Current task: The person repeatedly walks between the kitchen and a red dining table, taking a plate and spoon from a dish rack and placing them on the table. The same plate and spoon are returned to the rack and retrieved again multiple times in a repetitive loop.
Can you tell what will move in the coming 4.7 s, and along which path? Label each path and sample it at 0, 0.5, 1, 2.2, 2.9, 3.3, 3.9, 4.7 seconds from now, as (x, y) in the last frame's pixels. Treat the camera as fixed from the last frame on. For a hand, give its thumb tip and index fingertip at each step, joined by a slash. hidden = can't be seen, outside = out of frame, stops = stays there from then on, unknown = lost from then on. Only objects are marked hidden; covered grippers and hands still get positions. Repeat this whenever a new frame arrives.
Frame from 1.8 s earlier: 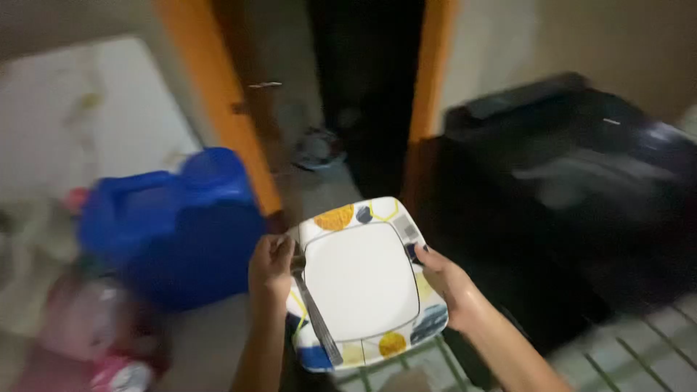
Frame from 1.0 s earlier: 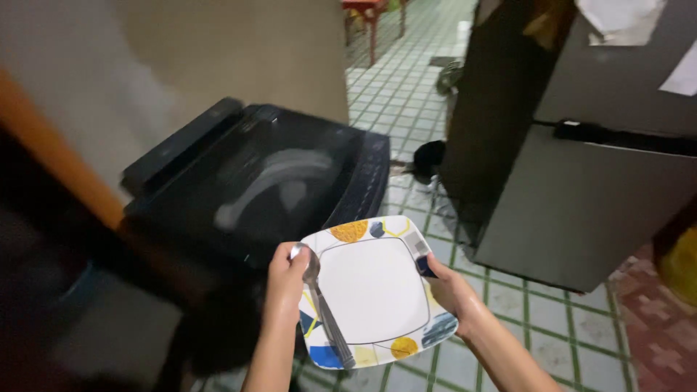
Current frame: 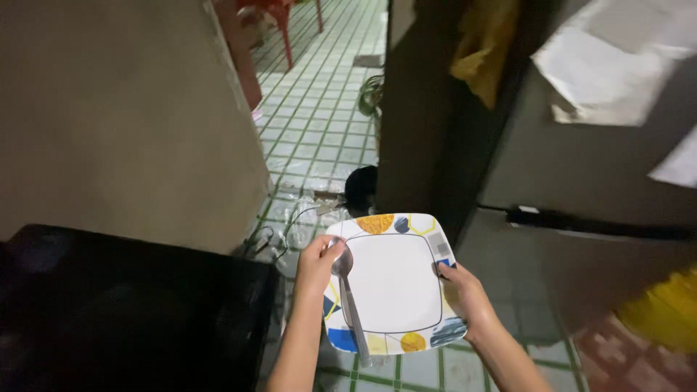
square patterned plate: (392, 284) (369, 218) (357, 163) (338, 111) (338, 86) (350, 75) (343, 58) (326, 46)
metal spoon: (351, 302) (335, 218) (326, 161) (310, 84) (315, 59) (328, 49) (326, 36) (315, 28)
left hand: (341, 246)/(341, 244) (322, 176)/(323, 176) (312, 127)/(313, 129) (305, 67)/(306, 68) (313, 41)/(314, 42) (328, 33)/(329, 34) (325, 23)/(326, 25) (310, 18)/(311, 20)
right hand: (442, 266)/(431, 266) (398, 172)/(392, 177) (379, 112)/(373, 119) (359, 94)/(359, 99) (359, 62)/(357, 67) (370, 52)/(367, 59) (356, 21)/(352, 27) (339, 14)/(333, 17)

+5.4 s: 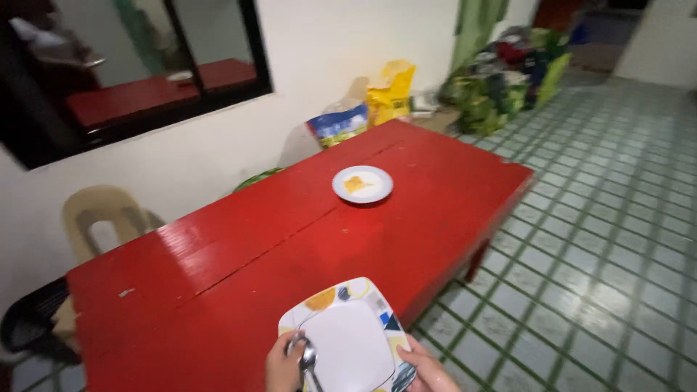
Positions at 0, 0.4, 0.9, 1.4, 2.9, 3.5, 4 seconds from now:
square patterned plate: (346, 345) (312, 334) (239, 373) (242, 390) (252, 214) hidden hidden
metal spoon: (313, 371) (286, 357) outside outside hidden hidden hidden
left hand: (302, 341)/(302, 333) (274, 344)/(236, 320) outside outside outside outside outside
right hand: (397, 346)/(388, 331) (353, 328)/(344, 321) (279, 366)/(273, 356) (292, 391)/(291, 371) (155, 359)/(153, 378) outside outside

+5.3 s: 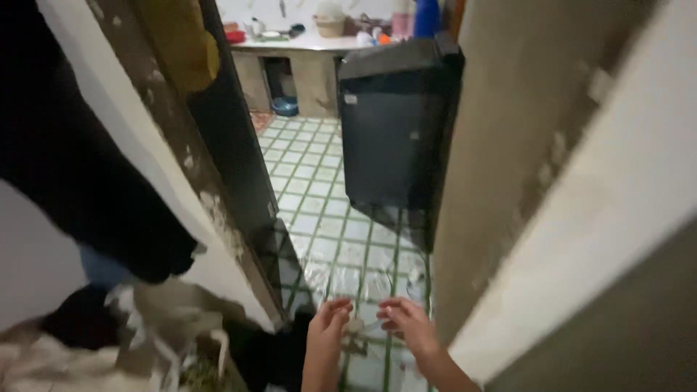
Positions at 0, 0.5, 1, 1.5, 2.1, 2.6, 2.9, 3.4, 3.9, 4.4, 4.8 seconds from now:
left hand: (342, 309)/(347, 305) (319, 216)/(321, 217) (309, 155)/(311, 155) (296, 105)/(297, 107) (291, 74)/(293, 74) (302, 58)/(305, 61) (315, 56)/(318, 59) (342, 44)/(344, 46) (362, 29)/(364, 32) (382, 8)/(384, 10) outside
right hand: (393, 307)/(384, 309) (358, 219)/(353, 224) (334, 154)/(332, 157) (320, 105)/(318, 108) (317, 71)/(316, 73) (325, 49)/(323, 51) (333, 42)/(331, 45) (353, 33)/(352, 36) (375, 24)/(374, 26) (394, 9)/(393, 11) outside

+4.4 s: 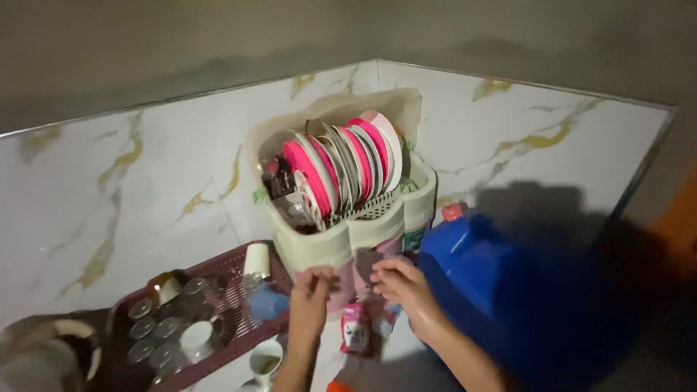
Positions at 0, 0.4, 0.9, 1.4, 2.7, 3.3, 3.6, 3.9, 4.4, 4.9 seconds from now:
left hand: (326, 272)/(332, 271) (341, 194)/(342, 191) (355, 183)/(351, 189) (348, 178)/(345, 183) (308, 204)/(296, 192) (317, 196)/(303, 192) (315, 196)/(304, 191) (306, 192)/(293, 192) (309, 187)/(303, 186) (314, 175)/(305, 169)
right hand: (382, 271)/(376, 269) (366, 203)/(361, 198) (368, 185)/(364, 171) (369, 189)/(363, 172) (346, 202)/(351, 171) (343, 194)/(350, 167) (341, 185)/(348, 163) (338, 181)/(342, 160) (345, 185)/(346, 163) (359, 183)/(359, 155)

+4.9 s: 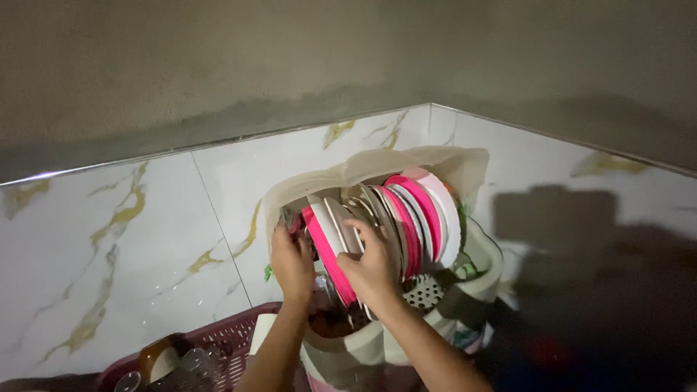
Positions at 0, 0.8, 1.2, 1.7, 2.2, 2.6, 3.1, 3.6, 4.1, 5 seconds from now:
square patterned plate: (347, 245) (372, 285) (435, 355) outside outside hidden hidden hidden hidden hidden
metal spoon: (289, 221) (266, 255) (357, 295) (448, 316) (596, 349) outside hidden hidden hidden hidden
left hand: (299, 235)/(291, 226) (276, 265)/(271, 265) (371, 302)/(364, 298) (459, 326)/(448, 316) (637, 370)/(628, 381) outside unknown
right hand: (345, 254)/(349, 223) (365, 288)/(374, 251) (456, 350)/(467, 312) outside outside unknown

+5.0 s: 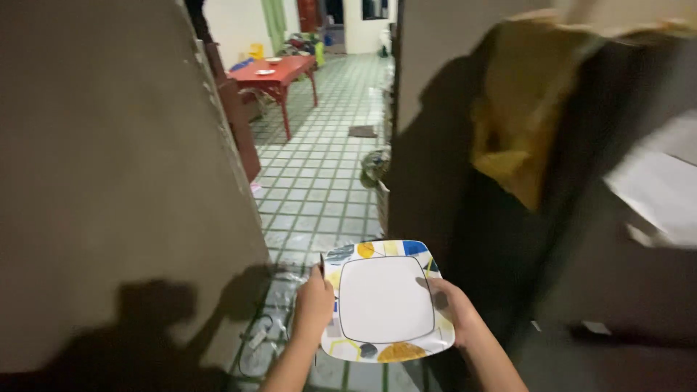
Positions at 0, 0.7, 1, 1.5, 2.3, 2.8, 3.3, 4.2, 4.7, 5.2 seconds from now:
square patterned plate: (386, 299) (357, 198) (341, 174) (341, 137) (336, 112) (337, 107) (328, 103) (327, 93) (312, 88) (299, 98)
metal spoon: (322, 269) (310, 193) (301, 169) (310, 129) (306, 107) (309, 104) (302, 100) (303, 91) (291, 94) (282, 118)
left hand: (326, 279)/(323, 267) (318, 194)/(310, 189) (307, 168)/(301, 161) (314, 129)/(309, 127) (311, 106)/(306, 106) (314, 104)/(310, 102) (307, 100)/(304, 99) (307, 90)/(306, 93) (291, 89)/(294, 96) (274, 109)/(275, 112)
right hand: (431, 279)/(417, 284) (386, 175)/(378, 179) (362, 155)/(359, 158) (360, 127)/(358, 129) (351, 103)/(348, 105) (352, 99)/(348, 100) (343, 95)/(338, 98) (342, 89)/(336, 93) (324, 80)/(319, 83) (310, 89)/(305, 94)

